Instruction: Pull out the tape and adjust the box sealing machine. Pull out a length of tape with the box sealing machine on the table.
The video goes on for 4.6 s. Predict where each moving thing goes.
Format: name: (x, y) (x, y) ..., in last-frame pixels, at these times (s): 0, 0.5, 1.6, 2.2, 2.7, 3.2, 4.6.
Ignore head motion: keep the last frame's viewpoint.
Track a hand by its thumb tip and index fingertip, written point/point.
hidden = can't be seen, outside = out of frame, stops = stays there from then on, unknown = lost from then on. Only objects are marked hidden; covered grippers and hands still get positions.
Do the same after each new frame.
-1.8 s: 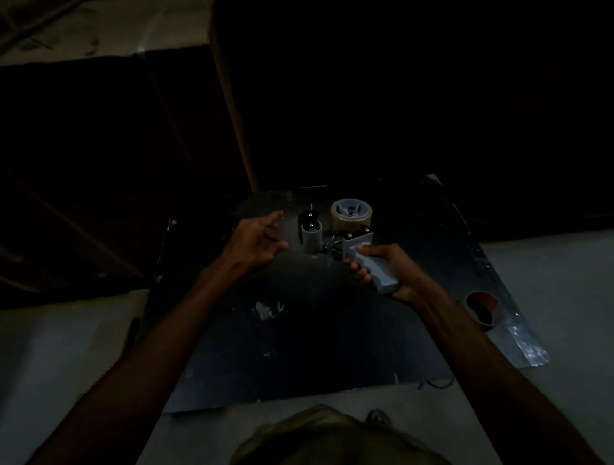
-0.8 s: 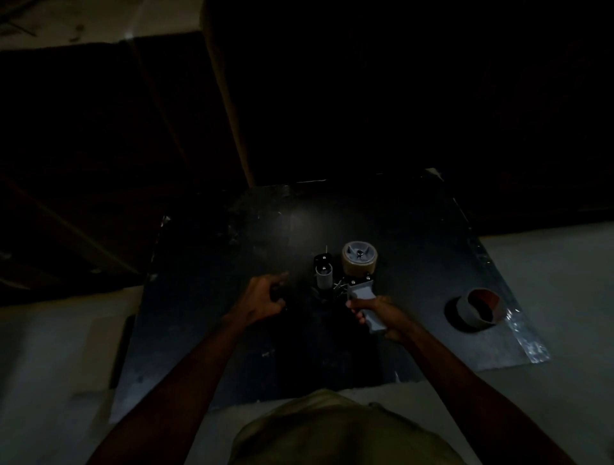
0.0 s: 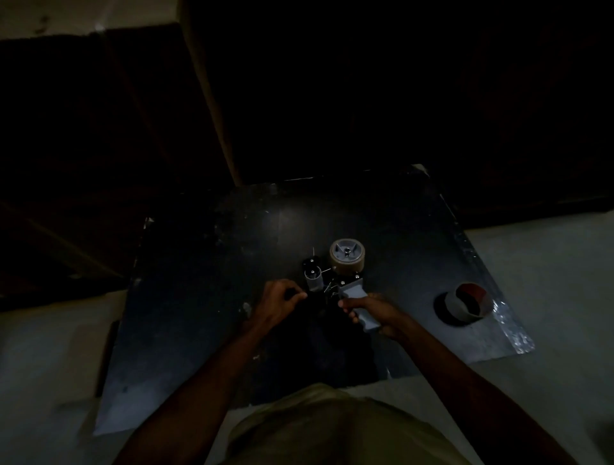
handheld tape dispenser with brown tape roll: (342, 280) (341, 282) (340, 279) (341, 279) (340, 282) (335, 293) (322, 274)
left hand: (305, 296)/(301, 296) (299, 295)/(296, 296) (297, 299)/(293, 299) (296, 299)/(292, 299) (296, 299)/(294, 297) (281, 294)/(281, 292) (281, 281)/(271, 250)
right hand: (340, 307)/(341, 306) (338, 310)/(344, 312) (326, 299)/(329, 288) (322, 297)/(327, 285) (333, 302)/(345, 280) (333, 309)/(331, 318) (318, 308)/(318, 321)

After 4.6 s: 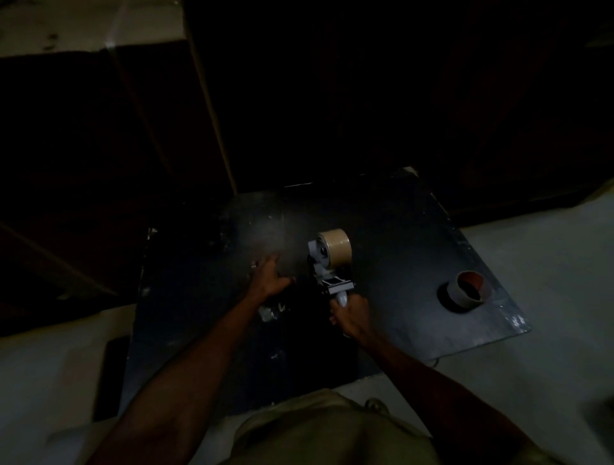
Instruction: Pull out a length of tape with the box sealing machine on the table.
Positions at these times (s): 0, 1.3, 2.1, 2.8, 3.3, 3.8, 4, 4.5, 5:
handheld tape dispenser with brown tape roll: (333, 271) (337, 285) (357, 331) (357, 331) (382, 389) (379, 386) (389, 409) (399, 435) (412, 417)
left hand: (294, 280)/(281, 251) (312, 310)/(304, 262) (317, 321)/(325, 299) (333, 355)/(326, 316) (343, 382)/(338, 327) (345, 423)/(342, 361) (348, 425)/(350, 357) (348, 426)/(347, 353) (344, 428)/(344, 350)
right hand: (331, 303)/(332, 317) (339, 323)/(351, 323) (358, 371)/(373, 375) (360, 375)/(368, 385) (385, 436)/(392, 447) (385, 441)/(391, 448) outside outside outside

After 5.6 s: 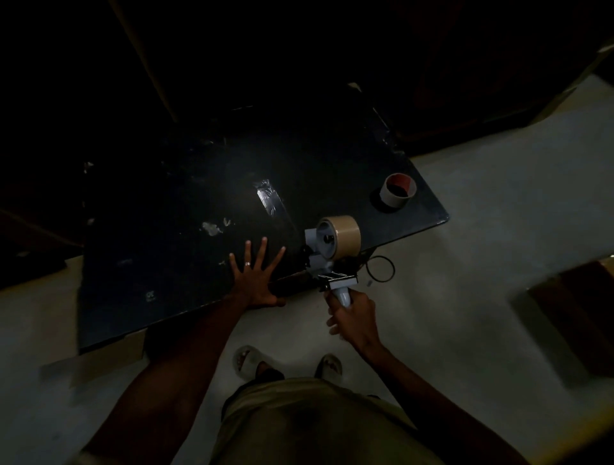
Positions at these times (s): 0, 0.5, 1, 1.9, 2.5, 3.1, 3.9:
handheld tape dispenser with brown tape roll: (335, 258) (318, 235) (291, 219) (264, 185) (295, 154) (294, 143) (283, 122)
left hand: (285, 307)/(280, 248) (282, 274)/(265, 236) (257, 216)/(253, 200) (232, 191)/(230, 187) (239, 160)/(241, 155) (249, 166)/(250, 162) (238, 174)/(241, 170)
right hand: (328, 295)/(330, 309) (308, 256)/(305, 269) (284, 229)/(276, 241) (260, 195)/(250, 209) (298, 160)/(288, 172) (290, 150)/(284, 162) (274, 133)/(276, 145)

